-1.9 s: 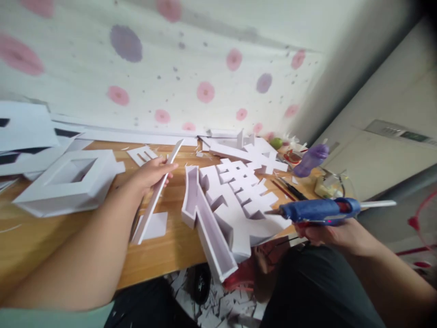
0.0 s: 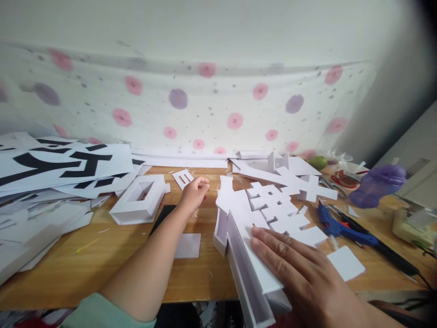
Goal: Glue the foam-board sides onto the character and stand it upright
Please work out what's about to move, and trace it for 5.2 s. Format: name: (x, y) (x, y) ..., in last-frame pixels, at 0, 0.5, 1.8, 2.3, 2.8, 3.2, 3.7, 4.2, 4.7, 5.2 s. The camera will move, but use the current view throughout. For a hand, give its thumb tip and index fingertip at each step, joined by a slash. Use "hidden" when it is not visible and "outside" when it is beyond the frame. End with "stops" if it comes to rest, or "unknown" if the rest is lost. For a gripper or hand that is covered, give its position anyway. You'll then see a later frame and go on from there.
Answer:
long flat foam-board stroke piece: (244, 228) (246, 234) (243, 251) (241, 250) (240, 252) (239, 250) (239, 246) (238, 246) (237, 246) (238, 251)
left hand: (211, 186)/(211, 183) (209, 188)/(213, 184) (225, 204)/(227, 197) (224, 206)/(227, 200) (224, 207)/(227, 201) (225, 207)/(226, 201) (225, 207)/(227, 201) (226, 202)/(228, 200) (227, 203)/(228, 193) (224, 198)/(224, 189)
right hand: (281, 284)/(254, 247) (276, 291)/(257, 253) (275, 297)/(254, 271) (272, 304)/(257, 280) (272, 301)/(259, 285) (277, 304)/(260, 289) (290, 320)/(285, 311) outside outside outside/(266, 306)

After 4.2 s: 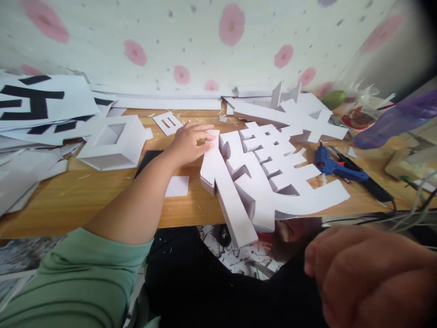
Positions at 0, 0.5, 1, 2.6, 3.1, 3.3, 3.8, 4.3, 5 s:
white 3D foam-board character: (263, 173) (263, 173) (263, 173) (263, 173) (263, 173) (263, 173) (263, 173) (263, 173) (289, 183)
long flat foam-board stroke piece: (225, 186) (225, 186) (224, 189) (226, 192) (223, 187) (223, 188) (224, 186) (232, 195) (225, 191)
left hand: (212, 144)/(215, 143) (213, 145)/(216, 135) (211, 141)/(211, 131) (210, 138)/(206, 133) (208, 135)/(196, 123) (215, 153)/(200, 137) (213, 166)/(198, 149) (219, 238)/(215, 235) (240, 215)/(218, 206)
right hand: (334, 305)/(326, 317) (284, 279)/(276, 265) (256, 243)/(245, 230) (260, 242)/(252, 238) (278, 253)/(268, 250) (334, 243)/(323, 251) (414, 241)/(404, 234) (352, 257)/(350, 254) (353, 193)/(348, 180)

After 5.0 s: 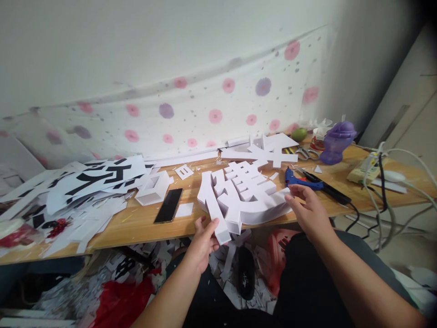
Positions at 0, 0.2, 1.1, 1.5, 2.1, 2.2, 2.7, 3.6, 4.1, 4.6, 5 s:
white 3D foam-board character: (242, 193) (238, 196) (222, 205) (223, 173) (227, 180) (227, 179) (217, 177) (183, 135) stops
long flat foam-board stroke piece: (212, 206) (208, 207) (178, 209) (180, 180) (190, 188) (191, 186) (183, 182) (166, 137) (165, 141) stops
left hand: (217, 217)/(209, 217) (213, 220)/(203, 219) (172, 251)/(162, 222) (173, 205)/(162, 194) (184, 186)/(174, 163) (185, 185)/(175, 160) (157, 168)/(159, 164) (175, 176)/(178, 179) (175, 175)/(179, 179) (177, 176)/(180, 180) (178, 176)/(181, 180)
right hand: (284, 195)/(287, 188) (285, 194)/(287, 189) (250, 182)/(247, 179) (243, 161)/(249, 146) unknown

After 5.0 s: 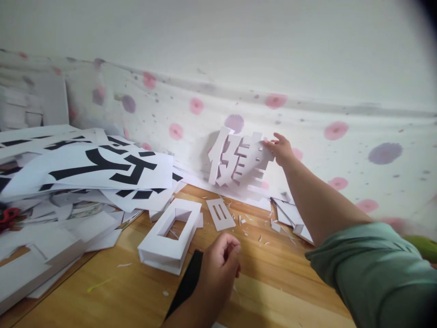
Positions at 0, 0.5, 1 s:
white 3D foam-board character: (240, 161) (239, 166) (258, 168)
long flat foam-board stroke piece: (216, 157) (218, 162) (234, 162)
right hand: (268, 141)/(271, 137) (270, 153)/(275, 151) (309, 211)/(302, 201)

